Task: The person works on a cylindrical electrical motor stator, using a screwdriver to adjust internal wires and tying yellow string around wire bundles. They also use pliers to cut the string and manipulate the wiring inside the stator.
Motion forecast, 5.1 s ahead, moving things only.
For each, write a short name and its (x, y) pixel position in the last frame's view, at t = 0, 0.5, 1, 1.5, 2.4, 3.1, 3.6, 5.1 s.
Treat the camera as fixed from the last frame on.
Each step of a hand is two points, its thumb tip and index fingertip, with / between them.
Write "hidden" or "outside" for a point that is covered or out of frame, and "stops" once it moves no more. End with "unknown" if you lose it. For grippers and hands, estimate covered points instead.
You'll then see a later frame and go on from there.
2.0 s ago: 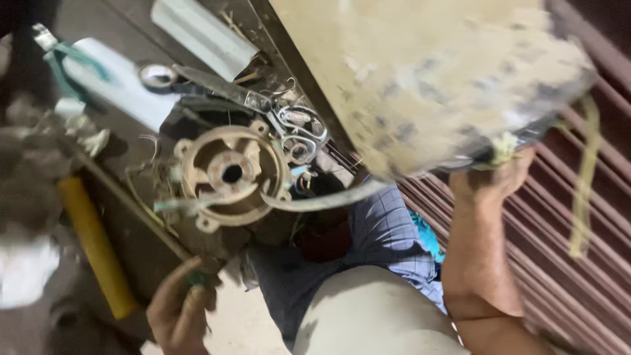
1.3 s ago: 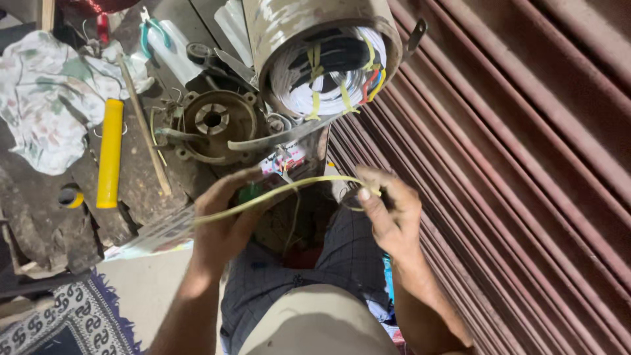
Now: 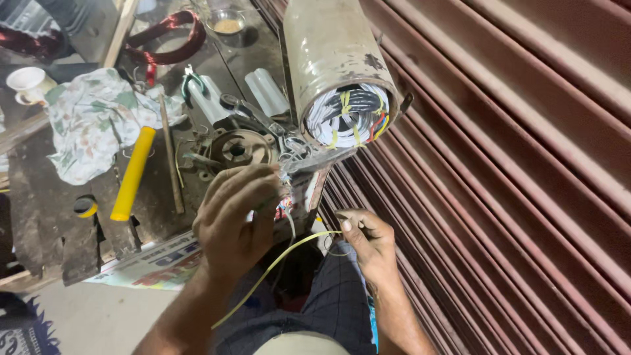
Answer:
long yellow string: (288, 250) (305, 244) (239, 310) (256, 303) (340, 254) (329, 278) (324, 283) (341, 218)
green-handled screwdriver: (277, 182) (300, 176) (327, 167) hidden hidden hidden hidden hidden
left hand: (278, 192)/(271, 182) (301, 207)/(309, 196) (354, 220)/(362, 199) (366, 209)/(358, 196) (375, 189)/(371, 177) (388, 178)/(376, 170) (375, 189)/(365, 178) (303, 183)/(297, 191)
right hand: (343, 222)/(338, 214) (321, 228)/(319, 215) (329, 241)/(328, 238) (327, 255)/(324, 252) (358, 232)/(351, 222) (338, 247)/(333, 243) (330, 258)/(323, 253) (383, 211)/(381, 196)

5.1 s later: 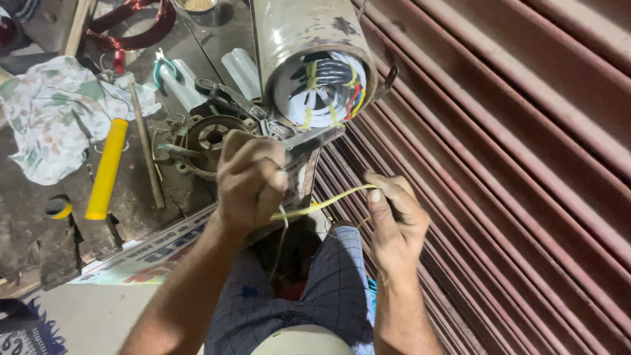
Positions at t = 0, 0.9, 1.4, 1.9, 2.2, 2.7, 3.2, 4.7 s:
long yellow string: (325, 203) (328, 168) (330, 161) (310, 130) (299, 119) (292, 124) (284, 108) (297, 128)
green-handled screwdriver: hidden hidden (208, 132) (212, 120) (213, 120) (226, 131) (241, 143) (263, 131)
left hand: (280, 168)/(275, 177) (177, 113)/(207, 125) (183, 109)/(200, 107) (195, 130)/(206, 111) (200, 131)/(206, 109) (210, 109)/(216, 101) (251, 120)/(247, 113) (274, 130)/(256, 128)
right hand: (369, 193)/(367, 177) (347, 187)/(349, 173) (339, 173)/(341, 170) (314, 138)/(323, 136) (304, 132)/(315, 130) (295, 127)/(307, 139) (286, 115)/(293, 111) (296, 147)/(297, 128)

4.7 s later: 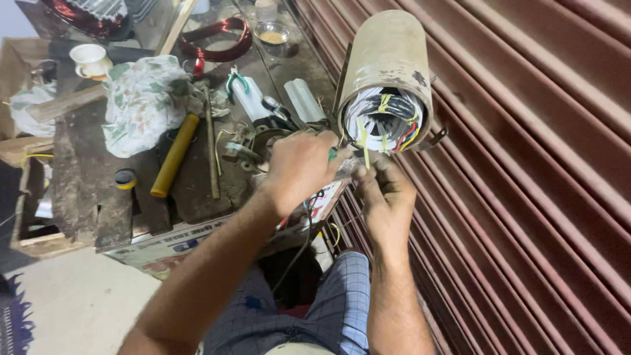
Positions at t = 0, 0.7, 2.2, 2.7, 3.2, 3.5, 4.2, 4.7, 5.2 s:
long yellow string: (366, 156) (365, 149) (319, 227) (327, 187) (351, 174) (326, 172) (298, 171) (293, 166) (299, 158)
green-handled screwdriver: (333, 153) (314, 151) (313, 123) (315, 132) (340, 139) (329, 141) (301, 123) (297, 127) (318, 76)
left hand: (344, 154)/(327, 149) (341, 155)/(337, 148) (331, 139)/(331, 132) (337, 125)/(332, 129) (348, 119)/(342, 125) (350, 120)/(346, 125) (327, 115)/(323, 111) (328, 118)/(330, 110) (348, 71)/(364, 66)
right hand: (363, 171)/(365, 156) (369, 163)/(360, 157) (363, 139)/(363, 132) (360, 142)/(362, 131) (356, 130)/(348, 103) (365, 127)/(363, 112) (391, 132)/(403, 136) (369, 134)/(364, 137) (389, 108)/(390, 112)

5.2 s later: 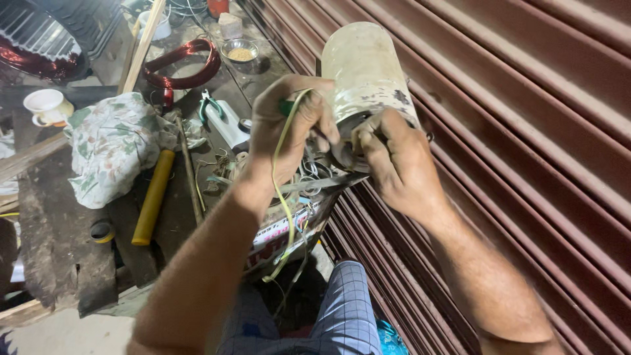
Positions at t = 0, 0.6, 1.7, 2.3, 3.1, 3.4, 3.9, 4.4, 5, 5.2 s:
long yellow string: (280, 195) (327, 182) (331, 239) (339, 178) (354, 155) (364, 166) (398, 186) (394, 239) (355, 207) (356, 223)
green-handled screwdriver: (288, 107) (311, 125) hidden hidden (326, 154) (316, 157) (301, 161) (315, 161) (283, 175) (265, 179)
left hand: (319, 99)/(335, 92) (327, 124)/(357, 122) (349, 174)/(362, 164) (325, 191)/(346, 185) (341, 154)/(349, 148) (314, 144)/(323, 140) (324, 161)/(335, 155) (332, 159)/(342, 156) (313, 158)/(306, 145) (299, 172)/(287, 151)
right hand: (367, 132)/(368, 135) (372, 188)/(380, 179) (349, 195)/(359, 177) (353, 181)/(353, 165) (367, 164)/(378, 154) (392, 177)/(397, 177) (438, 194)/(418, 197) (403, 179)/(407, 183) (355, 230)/(342, 234) (352, 183)/(337, 188)

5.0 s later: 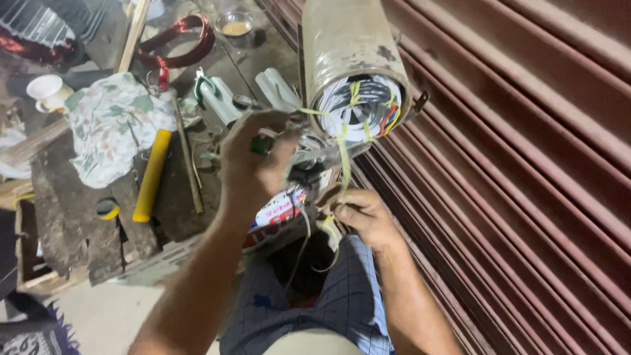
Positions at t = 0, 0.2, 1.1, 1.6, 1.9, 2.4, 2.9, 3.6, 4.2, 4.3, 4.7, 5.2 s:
long yellow string: (345, 177) (347, 194) (347, 194) (347, 194) (309, 236) (291, 236) (288, 237) (223, 250) (250, 236) (255, 240) (310, 247) (389, 249)
green-handled screwdriver: (260, 145) (242, 150) (266, 172) (278, 184) (326, 146) (287, 156) (284, 155) hidden hidden hidden (287, 236) (293, 215)
large metal scissors: (298, 144) (298, 144) (297, 133) (372, 218) (385, 252) (354, 214) (359, 175) (347, 217) (294, 145) stops
short yellow string offcut: hidden hidden hidden hidden hidden hidden hidden (167, 183) (193, 164) stops
left hand: (290, 127)/(284, 113) (276, 141)/(263, 120) (252, 186)/(255, 173) (306, 175)/(275, 128) (352, 144)/(292, 83) (305, 140)/(298, 138) (303, 136)/(298, 134) (165, 187)/(163, 185) (212, 190)/(215, 186) (218, 202)/(221, 198) (302, 228)/(306, 224) (301, 229)/(315, 210)
right hand: (346, 202)/(335, 206) (345, 153)/(330, 159) (328, 158)/(329, 148) (364, 245)/(368, 247) (382, 286)/(367, 268) (373, 255)/(367, 247) (395, 216)/(370, 215) (346, 248)/(347, 246) (317, 167)/(318, 156) (321, 189)/(319, 185) (310, 259)/(305, 258) (346, 247)/(346, 240)

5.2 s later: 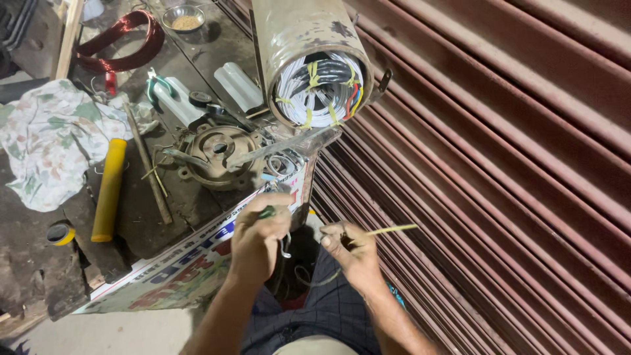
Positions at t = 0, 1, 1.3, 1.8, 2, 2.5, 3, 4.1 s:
long yellow string: (370, 234) (379, 264) (360, 256) (390, 224) (401, 212) (416, 224) (384, 229) (430, 192)
green-handled screwdriver: (266, 212) (370, 201) (359, 189) (380, 168) (391, 163) (395, 164) (399, 162) (370, 142)
left hand: (277, 225)/(289, 203) (331, 186)/(329, 171) (333, 220)/(331, 211) (346, 283)/(345, 276) (343, 296)/(341, 288) (331, 310)/(329, 301) (315, 311)/(312, 303) (364, 139)/(360, 130)
right hand: (326, 237)/(326, 230) (353, 185)/(364, 178) (351, 178)/(356, 165) (368, 155)/(373, 148) (379, 150)/(379, 141) (387, 144)/(385, 137) (398, 175)/(402, 165) (379, 153)/(370, 151)

